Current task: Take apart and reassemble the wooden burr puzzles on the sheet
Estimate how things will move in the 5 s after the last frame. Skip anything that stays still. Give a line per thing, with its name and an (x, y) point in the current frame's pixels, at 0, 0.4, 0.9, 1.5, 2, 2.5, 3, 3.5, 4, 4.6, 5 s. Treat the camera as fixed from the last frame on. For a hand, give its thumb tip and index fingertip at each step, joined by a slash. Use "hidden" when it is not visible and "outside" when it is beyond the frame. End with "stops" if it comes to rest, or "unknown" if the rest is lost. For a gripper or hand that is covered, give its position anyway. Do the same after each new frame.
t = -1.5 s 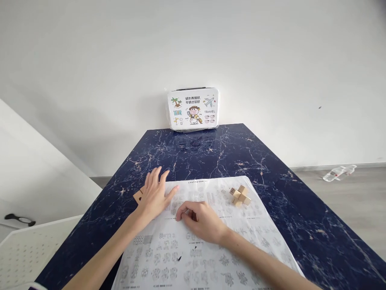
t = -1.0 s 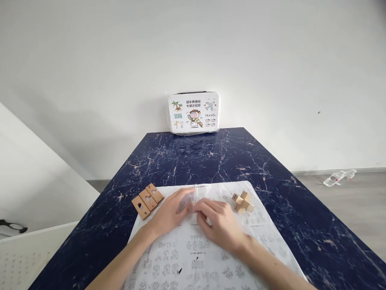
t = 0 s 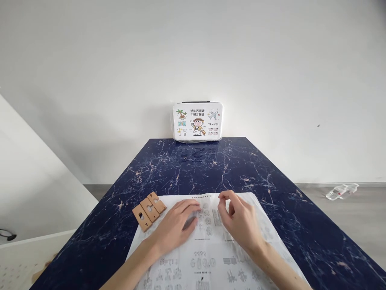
pale wooden block burr puzzle: (231, 209) (227, 224) (219, 233) (201, 201) (201, 201) (198, 208) (198, 210) (198, 208) (194, 203) (195, 207) (200, 209)
left hand: (197, 218)/(205, 210) (209, 232)/(210, 216) (219, 246)/(211, 238) (197, 209)/(194, 214) (199, 208)/(201, 205) (205, 219)/(200, 201) (207, 223)/(203, 204) (205, 222)/(201, 198) (199, 214)/(194, 194) (202, 220)/(196, 193) (205, 224)/(200, 197)
right hand: (222, 201)/(219, 203) (232, 191)/(229, 197) (232, 194)/(226, 202) (217, 194)/(214, 202) (209, 199)/(202, 203) (205, 208)/(206, 212) (199, 212)/(199, 208) (207, 205)/(200, 198) (210, 199)/(201, 198) (205, 206)/(198, 197) (211, 201)/(205, 205)

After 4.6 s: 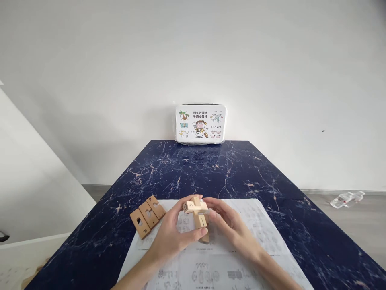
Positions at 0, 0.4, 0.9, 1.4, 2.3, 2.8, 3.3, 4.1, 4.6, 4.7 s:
pale wooden block burr puzzle: (198, 213) (203, 216) (205, 224) (207, 229) (203, 229) (191, 222) (183, 217) (172, 211) stops
left hand: (205, 228)/(199, 198) (208, 232)/(203, 203) (199, 231)/(197, 207) (202, 251)/(207, 211) (211, 243)/(212, 219) (204, 227)/(202, 210) (187, 212)/(189, 203) (210, 258)/(223, 227) (210, 260)/(224, 230) (210, 260)/(224, 231)
right hand: (209, 213)/(201, 203) (215, 207)/(208, 211) (217, 206)/(225, 221) (212, 212)/(216, 222) (212, 216)/(208, 213) (210, 220)/(204, 213) (209, 223)/(205, 219) (209, 242)/(210, 255) stops

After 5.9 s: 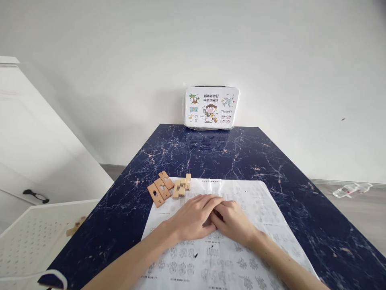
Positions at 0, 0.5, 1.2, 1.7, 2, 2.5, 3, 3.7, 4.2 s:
flat slotted wooden piece marked 2: (156, 195) (156, 195) (158, 198) (159, 192) (159, 190) (160, 188) (159, 189) (151, 218) (215, 209)
flat notched wooden piece marked 1: (162, 188) (162, 188) (164, 190) (164, 187) (164, 185) (165, 184) (164, 185) (160, 209) (228, 205)
flat notched wooden piece marked 3: (166, 180) (166, 180) (167, 181) (168, 180) (167, 179) (168, 179) (167, 179) (165, 200) (227, 199)
left hand: (215, 221)/(228, 202) (212, 228)/(226, 198) (169, 197)/(166, 176) (172, 188)/(167, 173) (172, 187)/(163, 172) (171, 184)/(165, 172) (171, 184)/(164, 172) (167, 213)/(158, 186) (233, 218)/(228, 181)
right hand: (214, 212)/(215, 221) (213, 210)/(210, 217) (210, 208)/(202, 210) (210, 208)/(203, 211) (210, 207)/(202, 211) (211, 208)/(203, 211) (211, 208)/(203, 211) (211, 208)/(203, 211) (230, 182)/(223, 185)

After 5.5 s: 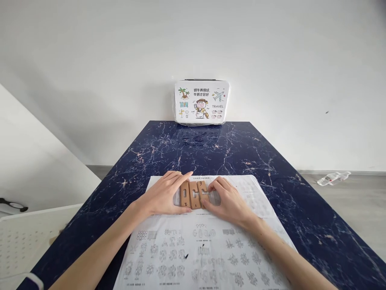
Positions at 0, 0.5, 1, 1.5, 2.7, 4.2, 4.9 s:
flat slotted wooden piece marked 2: (185, 195) (183, 195) (186, 188) (186, 187) (192, 187) (200, 200) (200, 200)
flat notched wooden piece marked 3: (203, 193) (206, 193) (206, 190) (205, 185) (204, 186) (195, 199) (192, 200)
left hand: (192, 213)/(195, 173) (191, 210)/(194, 174) (194, 202)/(194, 168) (195, 202)/(192, 167) (200, 206)/(192, 167) (208, 226)/(203, 175) (209, 224)/(203, 177)
right hand: (206, 198)/(210, 194) (209, 197)/(211, 194) (209, 195)/(208, 188) (208, 187)/(210, 183) (212, 184)/(210, 186) (205, 190)/(204, 200) (203, 191)/(201, 200)

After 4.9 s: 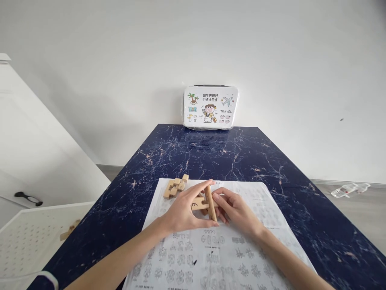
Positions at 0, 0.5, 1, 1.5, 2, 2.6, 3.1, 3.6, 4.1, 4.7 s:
flat slotted wooden piece marked 2: (210, 204) (211, 204) (220, 189) (220, 190) (219, 189) (212, 201) (208, 227) (210, 231) (211, 233) (214, 238)
flat notched wooden piece marked 1: (204, 211) (204, 211) (204, 206) (205, 209) (187, 182) (182, 184) (195, 205) (195, 208) (196, 211) (199, 221)
flat notched wooden piece marked 3: (202, 203) (202, 203) (213, 184) (212, 184) (211, 185) (203, 203) (198, 235) (201, 241) (204, 246) (201, 247)
left hand: (219, 229)/(214, 180) (220, 231)/(213, 179) (199, 195)/(207, 191) (211, 217)/(202, 208) (192, 173)/(187, 184) (183, 167)/(186, 182) (203, 189)/(210, 207) (205, 193)/(212, 211) (206, 193)/(210, 218) (214, 203)/(220, 211)
right hand: (213, 194)/(211, 203) (214, 193)/(211, 203) (225, 182)/(221, 193) (225, 182)/(222, 194) (225, 183)/(220, 192) (216, 191)/(212, 200) (206, 209)/(205, 222) (207, 212)/(208, 225) (207, 216)/(204, 227) (207, 215)/(206, 228)

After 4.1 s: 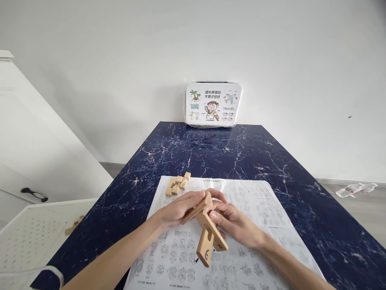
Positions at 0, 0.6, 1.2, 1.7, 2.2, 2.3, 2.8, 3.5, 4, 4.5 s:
flat slotted wooden piece marked 2: (213, 231) (216, 236) (208, 200) (210, 186) (212, 187) (213, 188) (213, 190) (212, 191) (217, 184) (215, 188)
flat notched wooden piece marked 1: (198, 209) (201, 219) (207, 188) (211, 191) (213, 192) (213, 193) (212, 194) (211, 195) (217, 190) (215, 193)
flat notched wooden piece marked 3: (206, 244) (203, 245) (205, 191) (205, 191) (206, 192) stops
left hand: (208, 191)/(213, 216) (216, 201)/(223, 209) (213, 190)/(211, 179) (218, 204)/(215, 180) (219, 209)/(214, 180) (220, 211)/(214, 180) (219, 213)/(216, 181) (214, 208)/(212, 178) (210, 193)/(210, 184) (210, 195)/(211, 194)
right hand: (210, 214)/(206, 225) (209, 213)/(208, 226) (217, 194)/(212, 191) (220, 194)/(216, 191) (220, 194)/(217, 192) (219, 194)/(217, 192) (218, 195)/(221, 196) (216, 195)/(219, 196) (220, 191)/(222, 191) (218, 192)/(218, 192)

